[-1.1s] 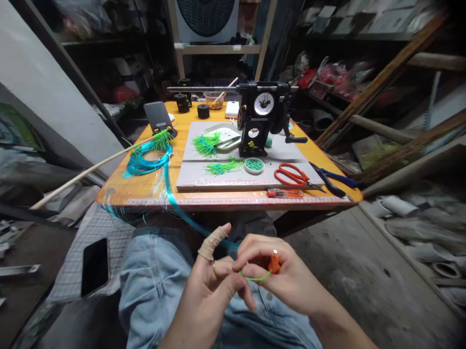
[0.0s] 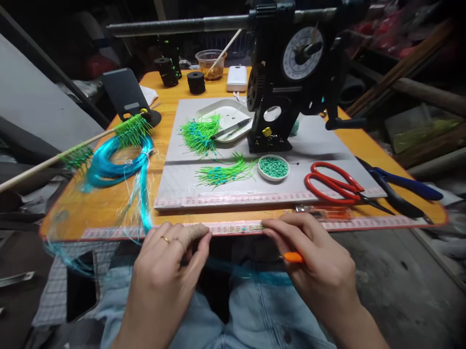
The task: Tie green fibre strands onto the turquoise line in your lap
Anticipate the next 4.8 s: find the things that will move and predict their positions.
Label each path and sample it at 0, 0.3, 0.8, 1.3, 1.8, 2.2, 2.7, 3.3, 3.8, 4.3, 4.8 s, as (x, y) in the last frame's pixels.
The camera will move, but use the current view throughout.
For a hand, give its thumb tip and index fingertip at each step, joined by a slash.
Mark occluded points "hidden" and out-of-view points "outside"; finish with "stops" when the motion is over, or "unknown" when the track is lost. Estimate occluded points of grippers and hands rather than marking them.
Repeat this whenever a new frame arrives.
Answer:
orange-handled needle tool: (293, 257) (289, 263) (304, 259) (317, 277) outside hidden hidden hidden outside (398, 187) outside
green fibre strand with bead: (244, 231) (238, 229) (241, 229) (251, 265) outside outside outside outside outside outside outside
pliers with blue and black handles: (397, 191) (397, 191) (397, 191) (397, 191) (397, 191) (397, 191) (397, 191) (397, 191) (397, 191) (386, 176) outside
left hand: (205, 239)/(208, 235) (198, 239)/(204, 231) (200, 240)/(205, 231) (190, 242)/(203, 217) outside outside unknown
right hand: (273, 231)/(265, 223) (270, 233)/(260, 223) (275, 232)/(265, 220) (268, 250)/(259, 244) (279, 348)/(279, 342) outside unknown

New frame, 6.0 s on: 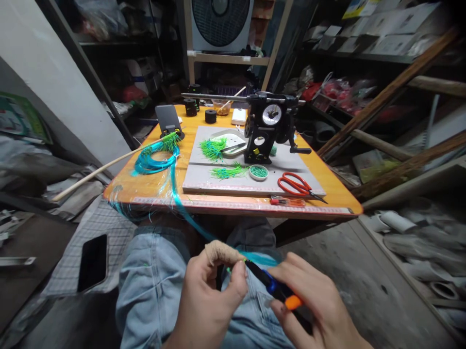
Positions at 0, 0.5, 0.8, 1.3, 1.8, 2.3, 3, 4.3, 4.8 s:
orange-handled needle tool: (293, 302) (299, 291) (292, 286) (351, 186) (300, 264) (291, 247) (309, 182) (278, 307) (265, 308)
green fibre strand with bead: (238, 264) (248, 259) (248, 258) (247, 247) (229, 234) (225, 238) (221, 234) (221, 263) (225, 269)
pliers with blue and black handles: (269, 282) (277, 275) (273, 274) (340, 182) (340, 193) stops
red-handled scissors: (298, 187) (298, 187) (298, 187) (298, 187) (298, 187) (298, 187) (294, 178) (262, 310) (256, 311)
left hand: (247, 266)/(244, 270) (250, 263)/(258, 266) (248, 267)/(256, 296) (245, 254)/(254, 266) (229, 235)/(243, 241) (232, 241)/(241, 245) (223, 239)/(228, 266) (221, 265)/(216, 302) (224, 271)/(218, 305)
right hand: (279, 299)/(269, 280) (282, 288)/(275, 285) (277, 283)/(269, 277) (331, 183)/(340, 189) (268, 243)/(262, 238) (265, 225)/(257, 223) (304, 182)/(297, 181) (246, 314)/(241, 325) outside/(228, 319)

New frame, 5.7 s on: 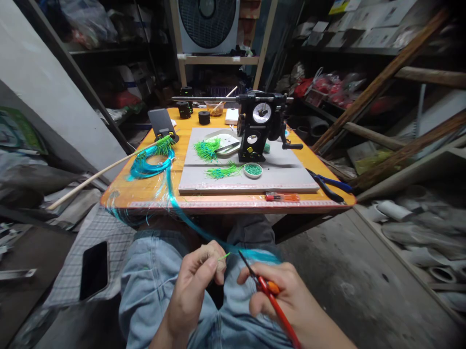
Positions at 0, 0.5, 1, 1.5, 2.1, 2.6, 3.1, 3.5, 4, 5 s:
orange-handled needle tool: (273, 287) (292, 165) (296, 243) (263, 269) (262, 267) (262, 268) (286, 227) (287, 197) (267, 297) (272, 294)
green fibre strand with bead: (225, 256) (223, 248) (228, 247) (239, 259) (238, 261) (239, 261) (234, 258) (233, 260) (233, 265) (233, 275)
red-handled scissors: (265, 289) (287, 172) stops
red-orange lighter: (282, 197) (282, 197) (280, 221) (256, 269) (252, 272) (251, 271) (270, 214) (274, 196) (281, 198) (281, 198)
left hand: (215, 257)/(217, 287) (213, 250)/(219, 278) (219, 250)/(228, 277) (232, 263)/(242, 290) (230, 264)/(237, 292) (230, 265)/(239, 293) (225, 261)/(230, 289) (223, 263)/(229, 294) (232, 268)/(234, 296) (223, 273)/(225, 273)
right hand: (238, 299)/(243, 295) (289, 168)/(286, 168) (279, 229)/(271, 230) (252, 235)/(248, 279) (247, 241)/(238, 281) (248, 241)/(238, 279) (267, 218)/(260, 203) (281, 203)/(266, 190) (252, 276)/(238, 275) (244, 279)/(243, 284)

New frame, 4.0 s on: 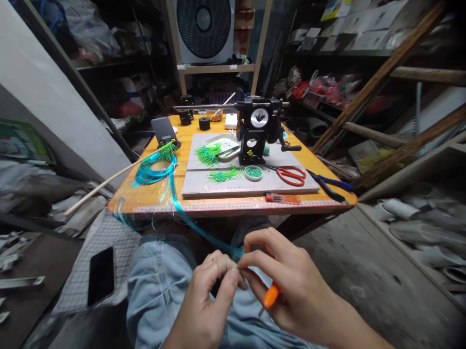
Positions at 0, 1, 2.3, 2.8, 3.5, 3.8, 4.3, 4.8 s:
orange-handled needle tool: (271, 296) (276, 292) (107, 228) (117, 191) (255, 270) (254, 273) (311, 256) (266, 268)
green fibre strand with bead: (236, 265) (237, 275) (68, 232) hidden hidden hidden hidden hidden
left hand: (235, 268)/(239, 296) (228, 274)/(229, 273) (7, 330)/(20, 321) (21, 316)/(33, 306) (189, 244)/(182, 238) (187, 237)/(187, 243) (174, 242)/(173, 248) (242, 272)/(247, 256)
right hand: (256, 275)/(242, 274) (248, 279)/(247, 283) (87, 233)/(78, 237) (106, 192)/(105, 190) (235, 256)/(231, 261) (237, 260)/(224, 256) (287, 249)/(291, 265) (248, 263)/(255, 280)

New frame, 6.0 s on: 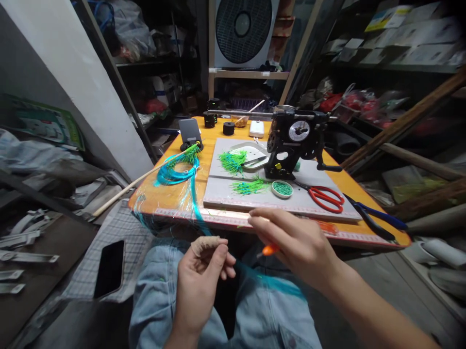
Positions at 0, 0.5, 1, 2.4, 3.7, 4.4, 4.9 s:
orange-handled needle tool: (269, 250) (298, 308) (323, 306) (320, 315) (323, 323) (322, 323) (330, 324)
green fibre strand with bead: hidden (253, 263) (309, 282) (303, 293) (306, 296) (310, 297) (305, 298)
left hand: (224, 245)/(224, 244) (244, 271)/(239, 267) (269, 302)/(264, 297) (272, 323)/(272, 338) (272, 330)/(270, 343) (271, 330)/(270, 343) (268, 309)/(271, 299)
right hand: (265, 229)/(247, 225) (263, 281)/(250, 278) (287, 289)/(275, 291) (282, 308)/(274, 294) (277, 313)/(274, 299) (275, 312)/(272, 295) (279, 297)/(284, 282)

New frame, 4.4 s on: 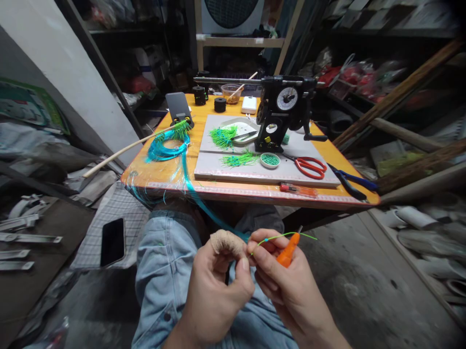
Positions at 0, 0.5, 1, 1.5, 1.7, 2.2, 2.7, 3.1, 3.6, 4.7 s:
orange-handled needle tool: (288, 250) (296, 251) (293, 242) (291, 240) (287, 244) (285, 243) (295, 249) (292, 256) (306, 263) (291, 249)
green fibre strand with bead: (281, 235) (278, 238) (278, 223) (273, 224) (269, 227) (261, 232) (246, 244) (243, 246) (252, 230) (257, 234)
left hand: (249, 262)/(246, 268) (248, 249)/(251, 242) (243, 244)/(241, 232) (240, 242)/(238, 234) (241, 244)/(242, 244) (243, 247)/(252, 245) (242, 245)/(244, 233) (242, 246)/(246, 249) (233, 241)/(239, 245) (233, 246)/(236, 256)
right hand: (250, 245)/(251, 238) (257, 237)/(263, 228) (255, 232)/(260, 221) (255, 231)/(259, 219) (249, 235)/(255, 223) (248, 236)/(246, 240) (255, 233)/(250, 238) (253, 240)/(249, 245) (268, 248)/(272, 225) (257, 238)/(246, 234)

